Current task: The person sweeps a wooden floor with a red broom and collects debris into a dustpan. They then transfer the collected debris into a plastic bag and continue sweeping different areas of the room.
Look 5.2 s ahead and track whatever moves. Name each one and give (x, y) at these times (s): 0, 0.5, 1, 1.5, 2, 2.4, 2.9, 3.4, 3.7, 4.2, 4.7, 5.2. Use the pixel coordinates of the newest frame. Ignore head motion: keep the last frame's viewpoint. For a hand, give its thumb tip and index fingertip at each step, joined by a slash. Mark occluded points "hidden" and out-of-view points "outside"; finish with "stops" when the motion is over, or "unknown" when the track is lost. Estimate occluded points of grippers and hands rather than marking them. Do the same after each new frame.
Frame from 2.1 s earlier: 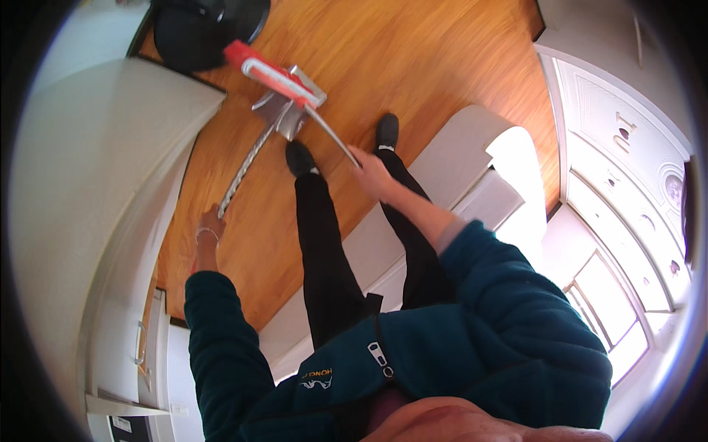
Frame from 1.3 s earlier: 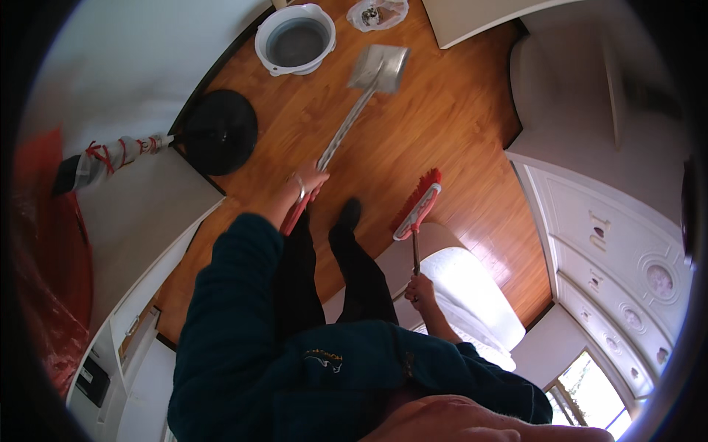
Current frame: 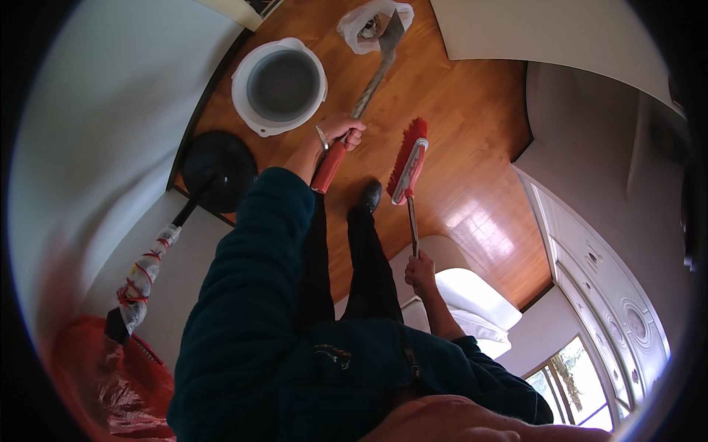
red broom: (409, 168) (437, 169) (453, 175) (453, 178) (428, 174) (426, 126) (387, 84) (420, 73) (437, 121) (466, 147) (496, 74) (511, 133)
long-handled metal dustpan: (391, 36) (427, 49) (398, 114) (386, 122) (382, 148) (351, 159) (332, 157) (346, 149) (347, 149) (388, 110) (415, 109) (422, 131)
left hand: (366, 127)/(353, 126) (362, 159)/(352, 159) (309, 232)/(302, 224) (292, 228)/(287, 217) (291, 236)/(289, 224) (285, 267)/(279, 258) (292, 284)/(285, 278) (293, 273)/(286, 264) (288, 269)/(282, 259) (308, 219)/(304, 214) (405, 232)/(401, 231) (408, 247)/(404, 245)
right hand: (409, 258)/(413, 258) (427, 255)/(425, 253) (437, 264)/(429, 253) (431, 277)/(425, 264) (433, 261)/(432, 266) (437, 198)/(437, 205) (392, 142)/(391, 148) (450, 124)/(448, 131) (447, 175)/(447, 178) (465, 210)/(465, 211) (515, 120)/(511, 109) (505, 175)/(505, 167)

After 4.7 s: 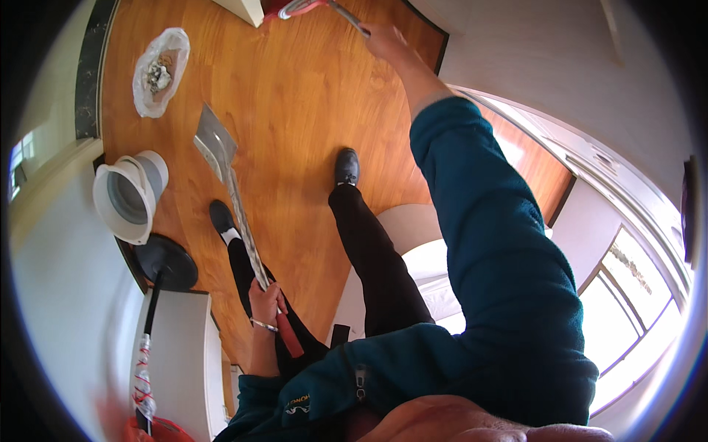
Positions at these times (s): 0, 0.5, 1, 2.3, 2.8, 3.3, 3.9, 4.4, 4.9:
red broom: (301, 7) (400, 54) (433, 51) (310, 136) (430, 125) (323, 114) (246, 106) (279, 174) (339, 129)
long-handled metal dustpan: (216, 145) (255, 148) (231, 170) (214, 186) (204, 195) (192, 189) (210, 213) (214, 209) (240, 214)
left hand: (274, 284)/(270, 285) (299, 288)/(293, 289) (293, 291)/(288, 291) (283, 296)/(280, 295) (280, 302)/(276, 302) (261, 308)/(257, 308) (232, 331)/(225, 327) (219, 322)/(211, 318) (194, 303)/(191, 296)
right hand: (373, 41)/(361, 29) (420, 114)/(417, 101) (424, 83)/(421, 83) (334, 212)/(334, 193) (446, 201)/(443, 204) (329, 187)/(332, 186) (291, 151)/(285, 130) (353, 203)/(334, 186) (369, 179)/(370, 160)

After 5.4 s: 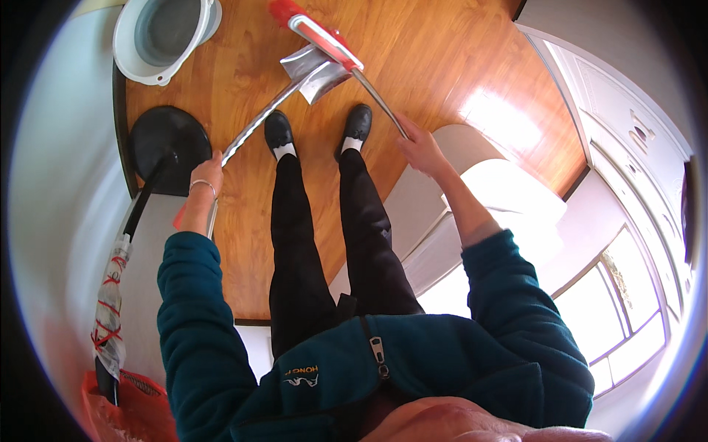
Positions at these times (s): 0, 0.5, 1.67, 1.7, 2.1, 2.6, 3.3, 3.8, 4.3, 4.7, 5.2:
red broom: (321, 40) (312, 50) (455, 94) (453, 96) (406, 66) (384, 54) (422, 65) (426, 61) (378, 57) (345, 42) (354, 49)
long-handled metal dustpan: (315, 74) (305, 78) outside outside outside outside (312, 40) (327, 44) (358, 135) outside outside
left hand: (216, 166)/(216, 159) (205, 170)/(204, 162) (237, 128)/(229, 126) (232, 108)/(225, 108) (227, 21)/(218, 36) (254, 136)/(243, 126) (256, 200)/(246, 190) (266, 197)/(255, 184) (376, 169)/(368, 167) (342, 182)/(328, 181) (333, 207)/(312, 205)
right hand: (404, 139)/(399, 117) (382, 155)/(381, 129) (461, 193)/(466, 172) (460, 194)/(466, 173) (439, 181)/(443, 156) (432, 163)/(429, 138) (448, 178)/(438, 165) (446, 190)/(441, 176) (394, 247)/(371, 220) (440, 143)/(431, 143) (466, 24)/(464, 23)

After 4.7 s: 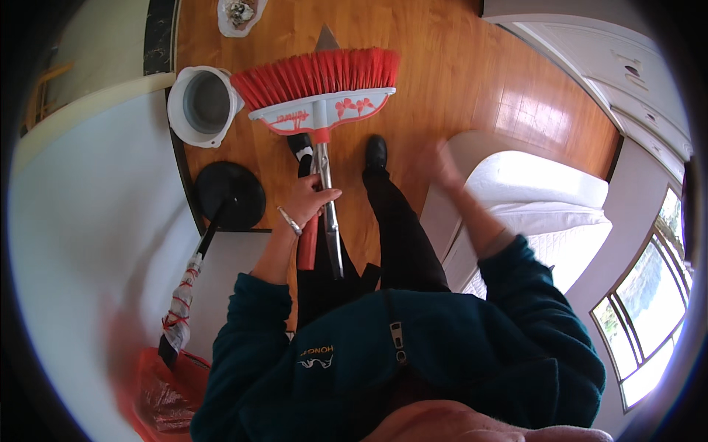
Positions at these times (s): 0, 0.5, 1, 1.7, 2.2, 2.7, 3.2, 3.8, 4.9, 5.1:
red broom: (319, 102) (321, 107) (319, 107) (320, 118) (337, 133) (337, 137) (341, 140) (343, 141) (318, 128) (316, 121)
long-handled metal dustpan: (326, 41) (340, 39) (328, 44) (298, 68) (296, 89) (297, 89) (297, 93) (298, 96) (278, 97) (274, 88)
white plastic trash bag: (240, 14) (240, 14) (240, 14) (240, 14) (240, 14) (240, 14) (240, 14) (248, 17) (311, 5) (306, 29)
left hand: (339, 191)/(331, 193) (329, 205)/(317, 207) (327, 206)/(316, 207) (338, 208)/(327, 213) (370, 207)/(363, 210) (373, 207)/(366, 214) (379, 205)/(372, 213) (384, 206)/(376, 215) (375, 196)/(373, 203) (373, 200)/(371, 206)
right hand: (401, 148)/(397, 151) (392, 56)/(394, 54) (397, 30)/(402, 36) outside outside (300, 19)/(301, 16) (267, 46)/(267, 46) outside outside/(368, 1) (378, 7)/(374, 10)

